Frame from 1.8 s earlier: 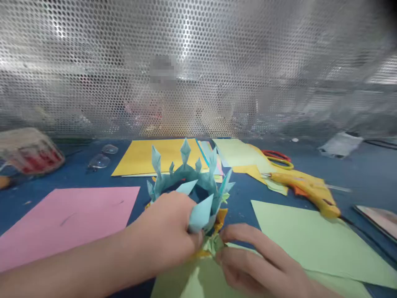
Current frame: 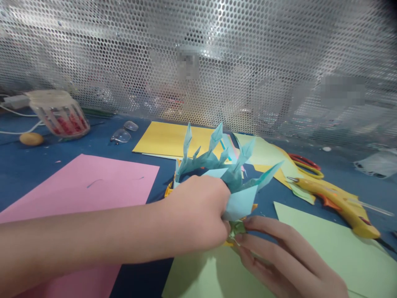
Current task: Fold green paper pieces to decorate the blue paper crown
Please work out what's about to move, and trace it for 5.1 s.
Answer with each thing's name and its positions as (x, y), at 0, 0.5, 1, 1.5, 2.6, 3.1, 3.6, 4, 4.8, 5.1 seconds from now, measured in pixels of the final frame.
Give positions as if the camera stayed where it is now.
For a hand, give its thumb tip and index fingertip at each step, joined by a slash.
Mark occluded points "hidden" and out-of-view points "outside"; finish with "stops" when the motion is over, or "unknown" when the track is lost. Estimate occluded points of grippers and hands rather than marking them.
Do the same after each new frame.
left hand: (218, 227)/(215, 226) (217, 230)/(216, 228) (234, 246)/(220, 236) (228, 236)/(219, 232) (236, 242)/(219, 234) (229, 239)/(218, 238) (224, 235)/(215, 236) (225, 236)/(226, 237) (230, 238)/(228, 239) (231, 237)/(228, 241)
right hand: (255, 247)/(238, 246) (252, 264)/(235, 243) (255, 261)/(237, 243) (255, 264)/(237, 243) (258, 292)/(237, 242) (261, 264)/(238, 243) (259, 258)/(236, 241) (263, 254)/(234, 241) stops

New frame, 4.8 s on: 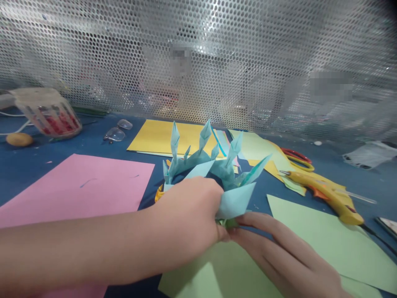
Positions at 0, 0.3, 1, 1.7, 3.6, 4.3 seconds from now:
green paper flower: (229, 223) (230, 224) (227, 225) (235, 220) stops
left hand: (224, 230)/(222, 231) (225, 229)/(222, 234) (224, 228)/(220, 234) (222, 224)/(219, 231) (224, 223)/(215, 229) (224, 225)/(214, 230)
right hand: (255, 245)/(227, 234) (254, 246)/(227, 235) (247, 231)/(228, 230) (264, 236)/(230, 229) (270, 236)/(225, 228) (267, 238)/(225, 229)

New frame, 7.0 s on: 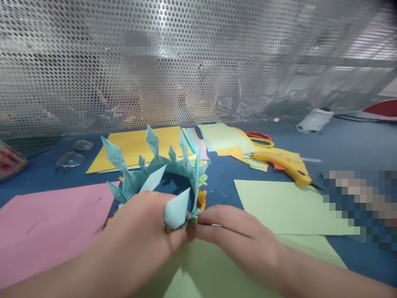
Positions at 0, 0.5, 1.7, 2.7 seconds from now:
right hand: (206, 229)/(182, 233) (210, 230)/(186, 233) (205, 228)/(182, 234) (223, 217)/(213, 212)

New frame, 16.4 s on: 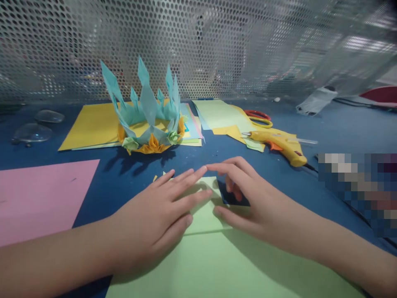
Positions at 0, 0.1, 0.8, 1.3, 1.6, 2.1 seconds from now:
left hand: (187, 210)/(210, 196) (191, 213)/(210, 198) (192, 223)/(205, 206) (196, 231)/(211, 206) (194, 224)/(213, 207) (198, 232)/(214, 203)
right hand: (221, 205)/(204, 173) (220, 206)/(204, 178) (216, 232)/(209, 224) (217, 232)/(207, 250) (209, 240)/(200, 245) (223, 232)/(205, 249)

